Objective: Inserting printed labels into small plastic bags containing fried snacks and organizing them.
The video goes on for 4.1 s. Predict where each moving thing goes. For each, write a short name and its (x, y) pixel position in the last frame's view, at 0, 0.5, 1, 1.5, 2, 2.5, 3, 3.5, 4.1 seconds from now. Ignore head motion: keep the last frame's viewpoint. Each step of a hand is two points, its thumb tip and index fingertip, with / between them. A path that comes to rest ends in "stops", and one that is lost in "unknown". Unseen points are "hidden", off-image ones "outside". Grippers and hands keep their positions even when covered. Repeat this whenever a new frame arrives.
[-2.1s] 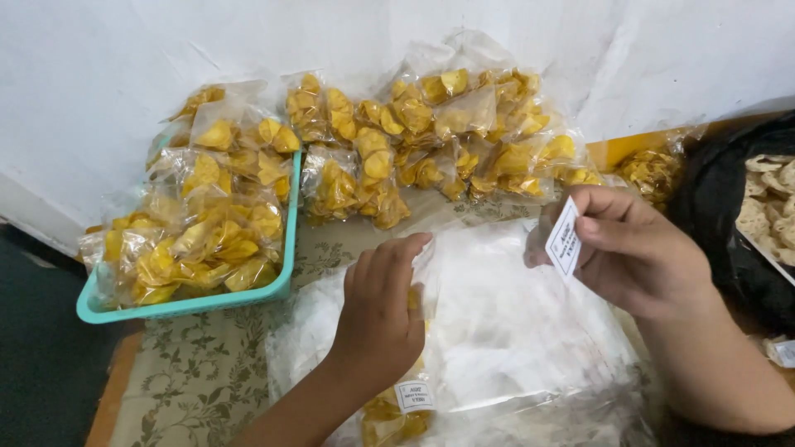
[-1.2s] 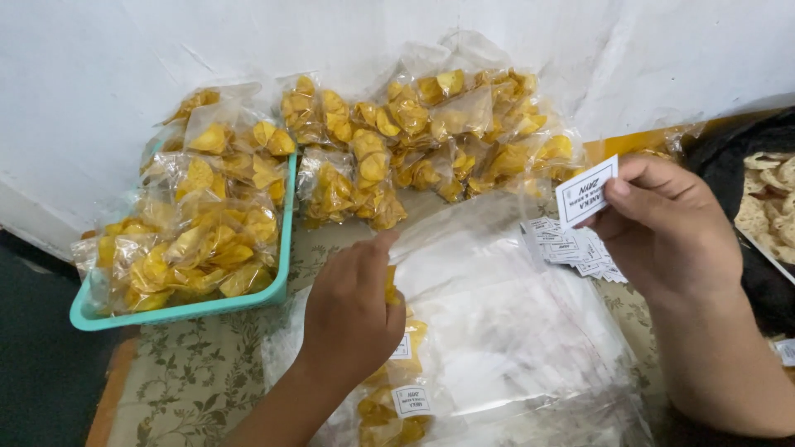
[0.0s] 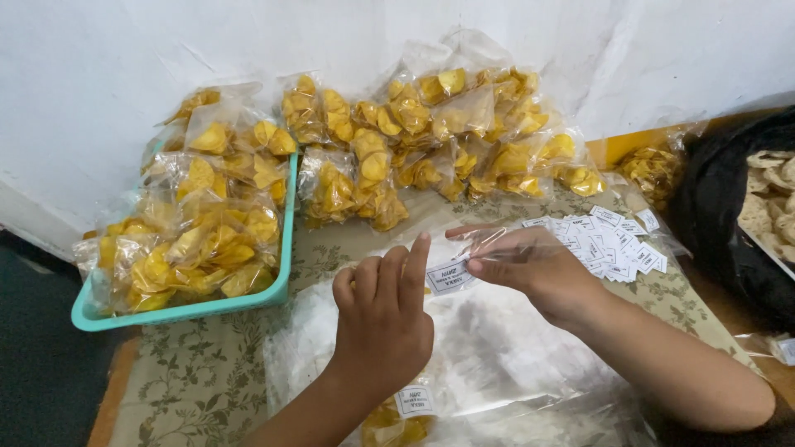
printed paper label: (452, 274) (454, 299) (463, 293) (466, 291) (469, 287) (475, 262) (468, 271) (465, 274) (443, 280)
small bag of yellow chips: (429, 283) (429, 294) (434, 301) (439, 301) (442, 299) (434, 282) (436, 287) (437, 288) (427, 284)
left hand: (410, 300)/(421, 239) (431, 316)/(419, 276) (457, 328)/(435, 286) (456, 328)/(440, 273) (464, 334)/(441, 283) (442, 310)/(433, 260) (446, 320)/(436, 267) (446, 320)/(438, 266) (431, 298)/(423, 259)
right hand: (473, 266)/(466, 252) (484, 298)/(465, 283) (480, 296)/(472, 277) (480, 284)/(469, 267) (473, 283)/(465, 284) (479, 270)/(471, 254) (487, 276)/(472, 270) (484, 262)/(484, 254) (549, 213)/(554, 194)

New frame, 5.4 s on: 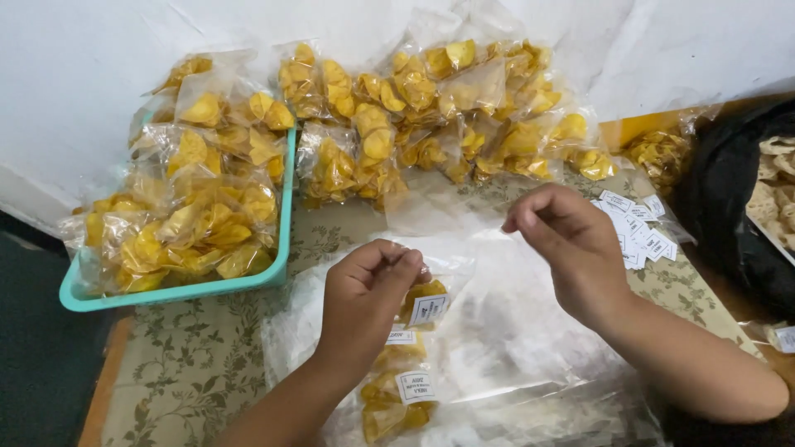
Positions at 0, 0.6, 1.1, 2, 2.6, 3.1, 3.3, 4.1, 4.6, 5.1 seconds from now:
printed paper label: (429, 309) (478, 296) (576, 179) (725, 254) (597, 226) (590, 213) (589, 251) (580, 267) (576, 275) (529, 270)
small bag of yellow chips: (425, 296) (465, 292) (564, 161) (717, 248) (587, 230) (581, 214) (574, 258) (640, 210) (559, 276) (518, 271)
large clear plastic bag: (491, 325) (491, 325) (491, 325) (509, 336) (553, 329) (546, 328) (554, 332) (548, 321) (543, 331) (541, 337)
left hand: (417, 257)/(422, 268) (464, 309)/(444, 245) (472, 319)/(462, 294) (528, 326)/(513, 327) (517, 289)/(511, 281) (528, 305)/(505, 295) (529, 302)/(502, 293) (513, 286)/(504, 285) (510, 285)/(501, 284) (543, 327)/(534, 313)
right hand: (516, 220)/(506, 230) (501, 257)/(496, 254) (599, 165)/(594, 151) (715, 225)/(709, 220) (587, 210)/(566, 215) (582, 191)/(576, 205) (582, 225)/(572, 237) (628, 235)/(604, 211) (573, 249)/(566, 249) (517, 293)/(500, 290)

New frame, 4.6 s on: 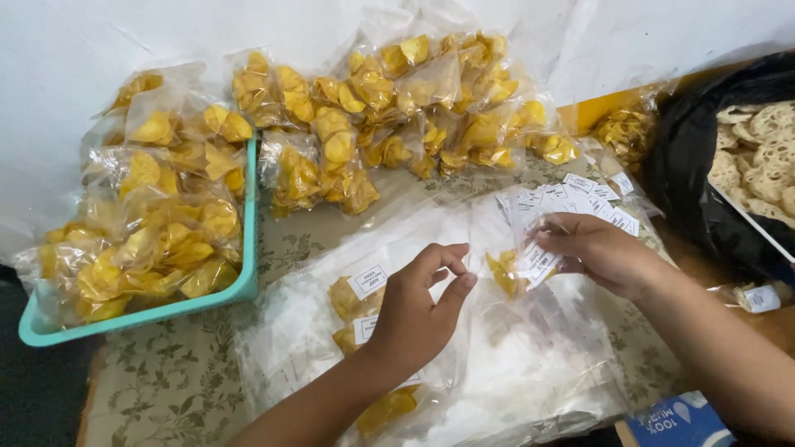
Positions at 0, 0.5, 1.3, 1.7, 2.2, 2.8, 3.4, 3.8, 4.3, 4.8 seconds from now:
printed paper label: (537, 262) (493, 262) (427, 261) stops
small bag of yellow chips: (519, 264) (482, 264) (426, 264) stops
small bag of yellow chips: hidden hidden (479, 142) (479, 142) (479, 142) (486, 137) (484, 143) (349, 254) (270, 297) (240, 341)
large clear plastic bag: (470, 329) (474, 333) (446, 319) (459, 316) stops
left hand: (471, 279)/(463, 279) (506, 317)/(496, 304) (439, 340)/(404, 256) (437, 344)/(426, 277) (433, 343)/(427, 287) (417, 384)/(416, 291) (443, 318)/(463, 312) (358, 253)/(350, 247) (270, 306)/(250, 243) (243, 357)/(214, 284)
right hand: (538, 236)/(533, 236) (485, 284)/(469, 283) (460, 260)/(446, 244) (464, 257)/(474, 234) (526, 280)/(496, 271) (509, 155)/(524, 157) (529, 140)/(545, 145) (472, 256)/(446, 217) (484, 172)/(513, 153) (479, 162)/(507, 141)

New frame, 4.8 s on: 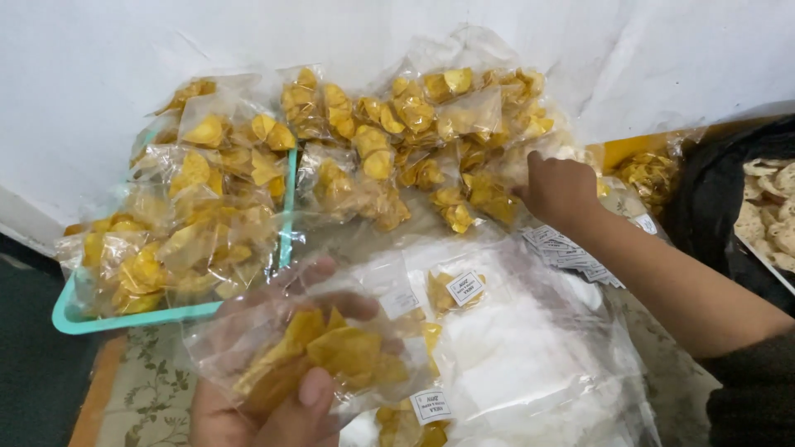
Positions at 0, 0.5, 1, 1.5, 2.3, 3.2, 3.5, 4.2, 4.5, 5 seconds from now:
small bag of yellow chips: (317, 354) (310, 371) (295, 380) (295, 348) (457, 285) (515, 392) (495, 367) (452, 286) stops
small bag of yellow chips: (453, 211) (452, 211) (469, 193) (427, 186) stops
left hand: (332, 372)/(301, 295) (316, 385)/(287, 302) (279, 390)/(254, 309) (306, 371)/(277, 291) (441, 300)/(407, 227) (508, 365)/(507, 355) (507, 382)/(495, 369) (459, 307)/(437, 275) (456, 305)/(436, 275) (459, 309)/(442, 280)
right hand: (512, 193)/(542, 175) (456, 230)/(484, 227) (481, 152)/(480, 149) (478, 102)/(447, 114) (586, 239)/(576, 202) (570, 218)/(553, 182) (567, 214)/(561, 199) (586, 203)/(601, 213) (546, 240)/(572, 226) (566, 225)/(564, 204)

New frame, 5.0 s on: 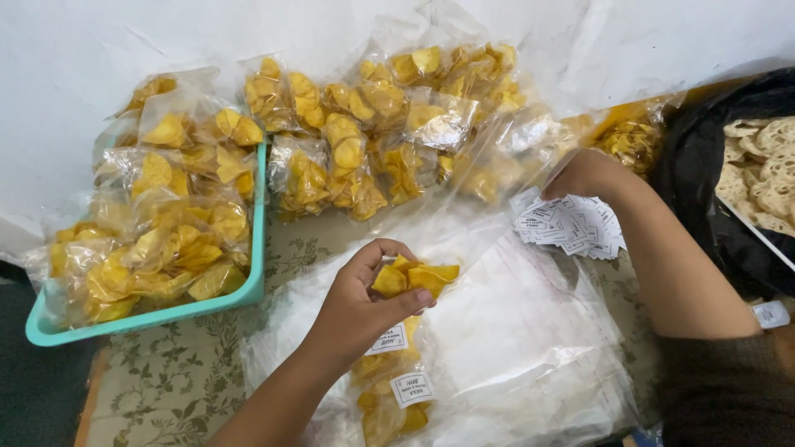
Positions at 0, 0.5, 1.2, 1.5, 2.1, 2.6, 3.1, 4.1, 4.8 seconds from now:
small bag of yellow chips: (420, 274) (425, 284) (433, 286) (428, 283) (421, 281) (417, 282) (419, 275) (435, 292) (433, 287)
printed paper label: hidden (642, 107) (564, 227) (471, 264) (461, 271) (447, 277) (445, 264) (443, 279) (437, 275)
left hand: (431, 295)/(414, 266) (435, 306)/(423, 281) (436, 307)/(426, 286) (433, 300)/(421, 280) (424, 295)/(424, 274) (425, 296)/(425, 280) (423, 291)/(424, 270) (427, 283)/(434, 273) (408, 266)/(425, 265)
right hand: (546, 202)/(544, 181) (659, 116)/(657, 116) (592, 212)/(601, 218) (633, 161)/(516, 236) (613, 272)/(490, 260) (570, 288)/(478, 264) (466, 274)/(464, 247) (469, 263)/(459, 241) (517, 187)/(520, 193)

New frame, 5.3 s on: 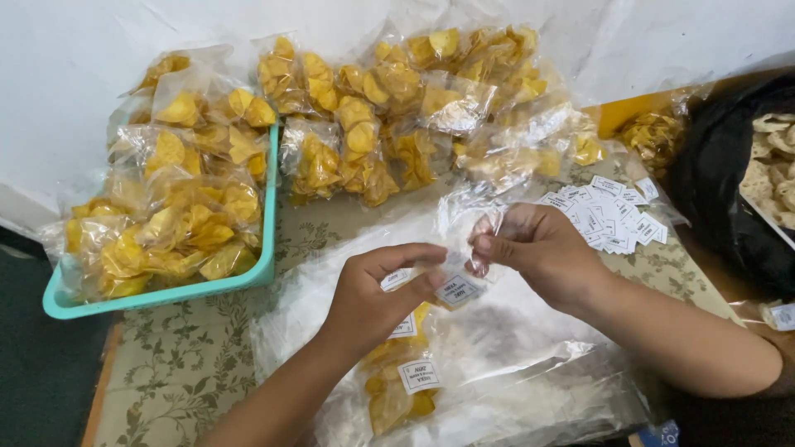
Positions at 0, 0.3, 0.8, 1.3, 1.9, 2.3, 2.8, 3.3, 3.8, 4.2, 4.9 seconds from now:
small bag of yellow chips: (450, 286) (432, 302) (464, 286) (529, 211) (653, 255) (642, 264) (643, 230) (668, 231) (571, 259) (483, 311) (474, 311)
printed paper label: (458, 289) (442, 307) (475, 282) (544, 212) (663, 255) (654, 260) (656, 228) (685, 228) (580, 252) (493, 308) (481, 306)
left hand: (439, 275)/(440, 254) (430, 264)/(439, 269) (452, 306)/(415, 211) (448, 277)/(447, 255) (474, 304)/(465, 295) (455, 279)/(463, 287) (506, 241)/(507, 250) (546, 235)/(551, 242) (554, 205)/(559, 208) (509, 249)/(512, 227) (482, 338)/(473, 275)
right hand: (477, 243)/(479, 236) (475, 230)/(520, 153) (483, 259)/(470, 240) (565, 215)/(552, 199) (676, 247)/(670, 243) (668, 254)/(653, 251) (674, 225)/(656, 217) (703, 227)/(689, 223) (610, 254)/(584, 240) (521, 289)/(502, 281) (575, 199)/(570, 205)

